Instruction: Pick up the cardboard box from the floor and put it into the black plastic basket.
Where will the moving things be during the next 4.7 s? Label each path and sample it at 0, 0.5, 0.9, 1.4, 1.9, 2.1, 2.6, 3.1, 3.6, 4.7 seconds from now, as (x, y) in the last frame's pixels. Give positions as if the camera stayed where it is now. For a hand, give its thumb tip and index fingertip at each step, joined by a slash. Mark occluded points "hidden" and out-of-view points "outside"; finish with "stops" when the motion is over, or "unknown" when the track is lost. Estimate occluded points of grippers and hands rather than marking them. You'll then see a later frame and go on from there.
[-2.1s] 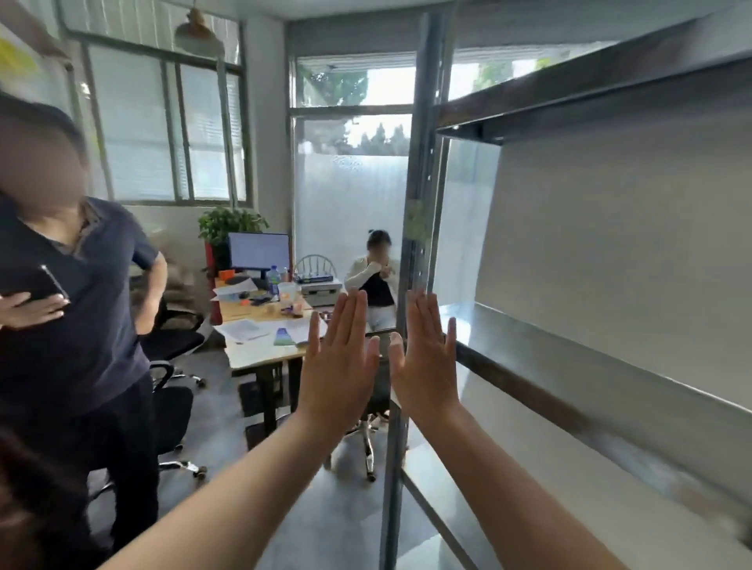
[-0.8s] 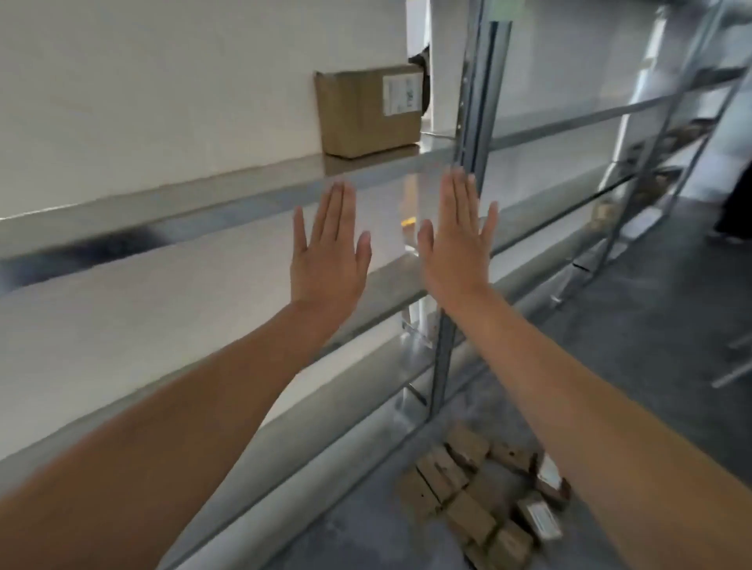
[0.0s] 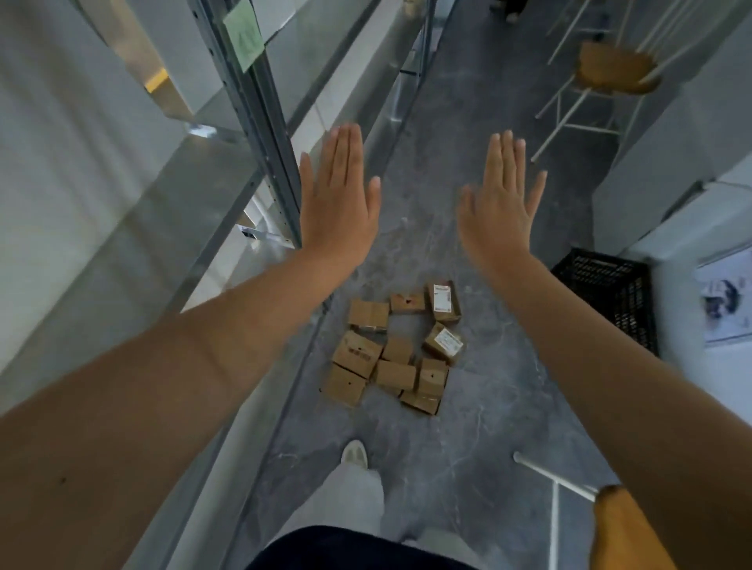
narrow cardboard box with blue-striped label and handwritten characters: (395, 375) (395, 375) (395, 375) (398, 375) (394, 321) (384, 260) (288, 224) outside hidden hidden
left hand: (371, 175)/(349, 128) (359, 290)/(352, 268) (363, 360)/(364, 359) (382, 371)/(383, 372) (370, 306)/(370, 306) (354, 256)/(354, 249) (247, 272)/(237, 254) outside unknown
right hand: (474, 186)/(504, 135) (433, 307)/(446, 284) (422, 368)/(427, 358) (412, 373)/(417, 370) (416, 312)/(411, 321) (411, 249)/(405, 258) (326, 177)/(327, 190) outside unknown

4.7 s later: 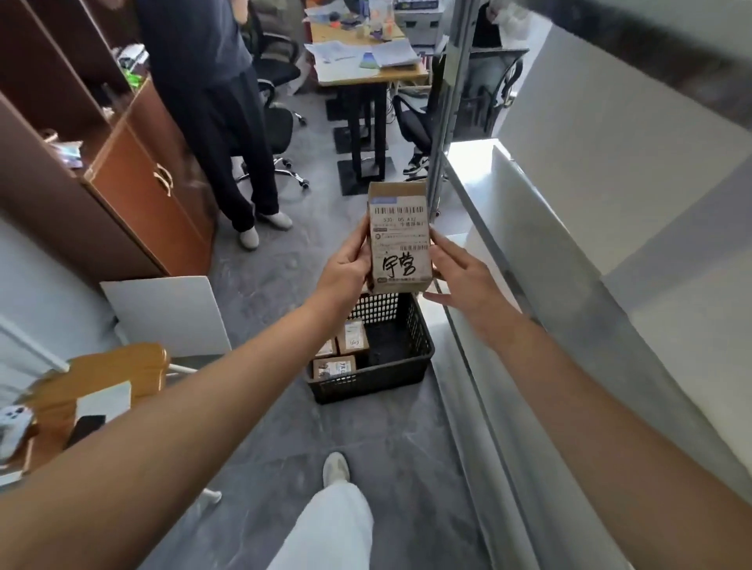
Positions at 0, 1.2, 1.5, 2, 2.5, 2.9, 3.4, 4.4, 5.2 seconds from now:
narrow cardboard box with blue-striped label and handwritten characters: (399, 237) (366, 194) (380, 258) (380, 333) (370, 352) (371, 354) (372, 356) (364, 360) (352, 288)
left hand: (368, 252)/(370, 219) (361, 214)/(347, 205) (370, 270)/(369, 267) (374, 340)/(379, 338) (366, 355)/(365, 354) (370, 363)/(362, 352) (369, 367)/(364, 354) (366, 366)/(364, 363) (339, 241)/(331, 232)
right hand: (430, 246)/(424, 223) (380, 209)/(381, 205) (385, 271)/(393, 258) (384, 336)/(385, 328) (373, 352)/(376, 347) (377, 359)/(375, 348) (378, 363)/(377, 347) (369, 369)/(374, 367) (351, 242)/(353, 230)

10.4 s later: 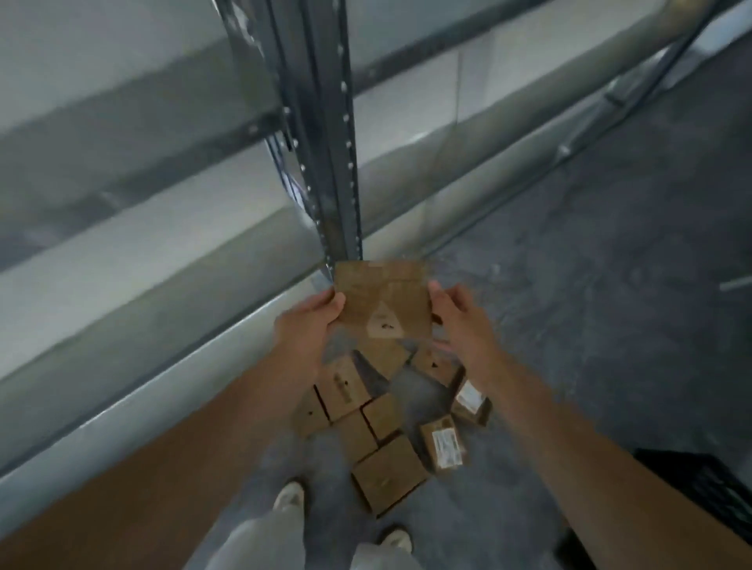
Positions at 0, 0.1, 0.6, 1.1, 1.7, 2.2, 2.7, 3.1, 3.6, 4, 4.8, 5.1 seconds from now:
small taped cardboard box with two white labels: (382, 300) (374, 253) outside hidden hidden hidden hidden hidden outside outside outside outside
left hand: (345, 299)/(338, 290) (324, 255)/(312, 234) outside unknown
right hand: (431, 282)/(431, 306) (426, 250)/(423, 256) outside unknown

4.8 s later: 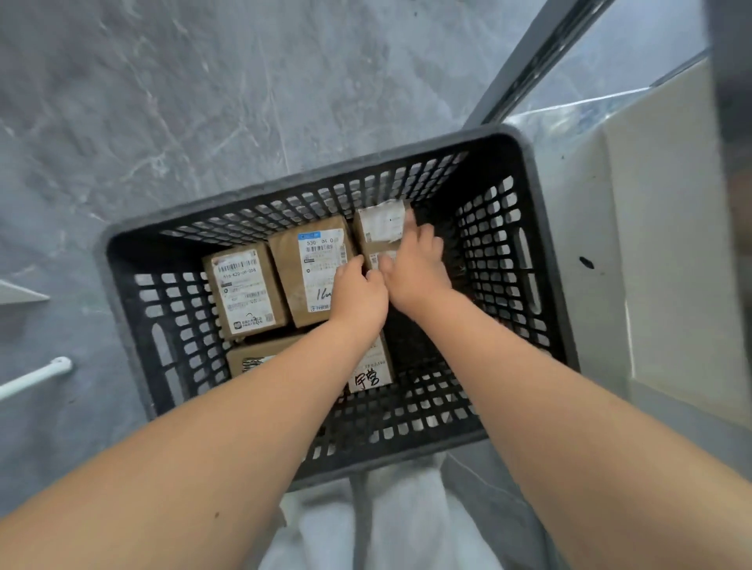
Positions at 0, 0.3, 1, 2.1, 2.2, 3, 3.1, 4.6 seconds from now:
left hand: (370, 267)/(360, 252) (327, 65)/(324, 49) unknown
right hand: (384, 252)/(414, 209) (360, 133)/(435, 15) unknown

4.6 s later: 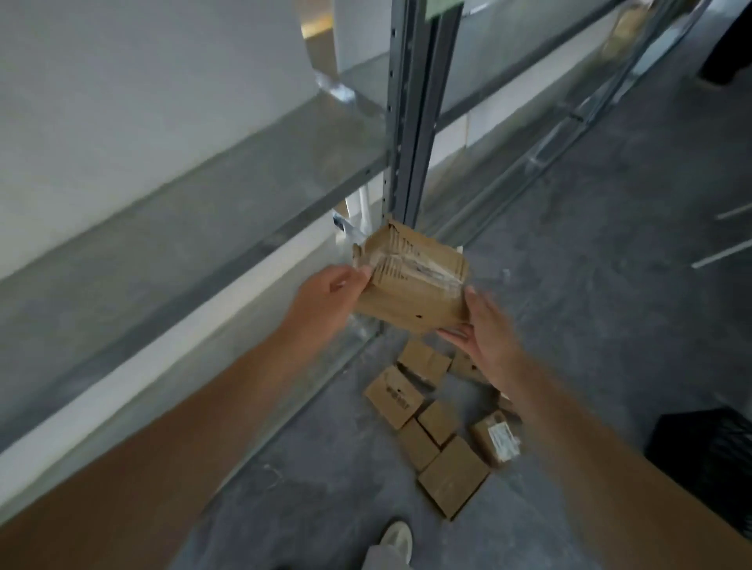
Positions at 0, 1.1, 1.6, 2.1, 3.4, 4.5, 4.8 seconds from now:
flat cardboard box with yellow-marked label and handwritten digits: (411, 277) hidden hidden hidden outside outside outside

